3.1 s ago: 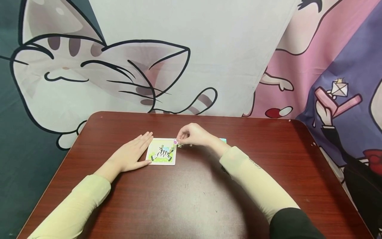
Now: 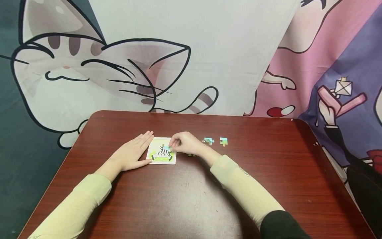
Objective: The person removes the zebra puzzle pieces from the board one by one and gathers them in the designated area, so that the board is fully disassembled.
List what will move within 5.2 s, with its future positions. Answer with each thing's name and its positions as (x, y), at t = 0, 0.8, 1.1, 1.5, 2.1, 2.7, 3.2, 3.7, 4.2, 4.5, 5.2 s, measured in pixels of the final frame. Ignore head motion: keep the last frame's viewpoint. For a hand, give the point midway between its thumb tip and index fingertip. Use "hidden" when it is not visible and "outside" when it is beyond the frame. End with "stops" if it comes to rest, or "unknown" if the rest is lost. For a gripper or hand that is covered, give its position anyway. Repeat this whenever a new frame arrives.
black-and-white striped puzzle piece: (162, 151) (162, 151) (162, 151) (162, 150) (163, 150) (162, 151) (162, 151) (163, 151) (164, 151) (168, 147) (188, 142)
right hand: (170, 149) (163, 149) (163, 149) (163, 149) (163, 149) (163, 149) (162, 147) (161, 148) (162, 146) (166, 143) (188, 139)

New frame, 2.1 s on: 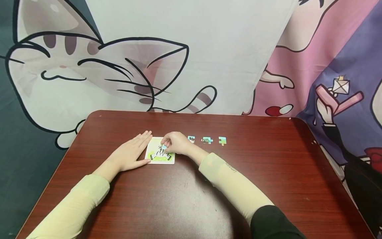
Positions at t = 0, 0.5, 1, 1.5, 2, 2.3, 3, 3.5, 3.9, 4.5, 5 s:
black-and-white striped puzzle piece: (161, 150) (161, 150) (160, 150) (161, 151) (162, 150) (167, 147) (187, 142) (201, 148) (206, 152) stops
right hand: (162, 149) (162, 149) (160, 147) (159, 148) (160, 146) (165, 142) (187, 139) (202, 144) (206, 149) stops

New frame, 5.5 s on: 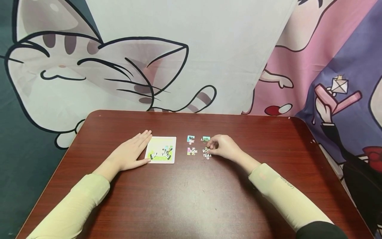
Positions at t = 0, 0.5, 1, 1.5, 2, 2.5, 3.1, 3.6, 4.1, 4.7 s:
right hand: (207, 151) (208, 151) (209, 151) (202, 145) (190, 144) (178, 147) (171, 148) (168, 150) stops

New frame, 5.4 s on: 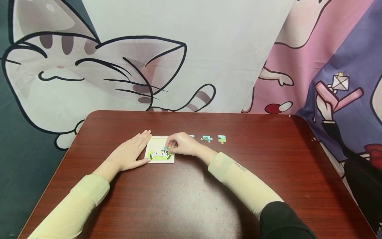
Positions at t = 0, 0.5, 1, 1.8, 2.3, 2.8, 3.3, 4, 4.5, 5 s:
blue and green zebra rump puzzle piece: (167, 149) (168, 150) (166, 147) (187, 139) (203, 140) (218, 146) (222, 151) stops
right hand: (166, 150) (167, 151) (167, 149) (189, 140) (205, 142) (219, 147) (224, 152) stops

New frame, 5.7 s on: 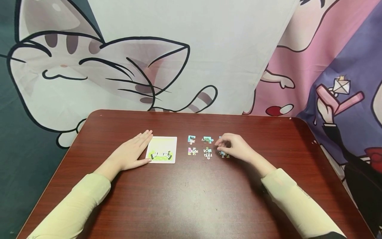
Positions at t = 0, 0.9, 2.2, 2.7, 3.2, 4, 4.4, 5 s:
right hand: (216, 148) (184, 150) (154, 153) stops

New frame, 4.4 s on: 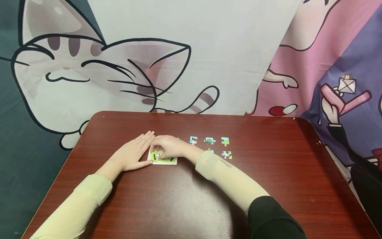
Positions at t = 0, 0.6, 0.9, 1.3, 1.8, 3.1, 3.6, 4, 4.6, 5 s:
green zebra hoof corner puzzle piece: (155, 157) (154, 157) (155, 156) (166, 149) (184, 155) (195, 170) stops
right hand: (154, 155) (154, 154) (154, 152) (165, 147) (183, 153) (194, 167) (194, 166) (192, 163) (181, 157) (172, 154)

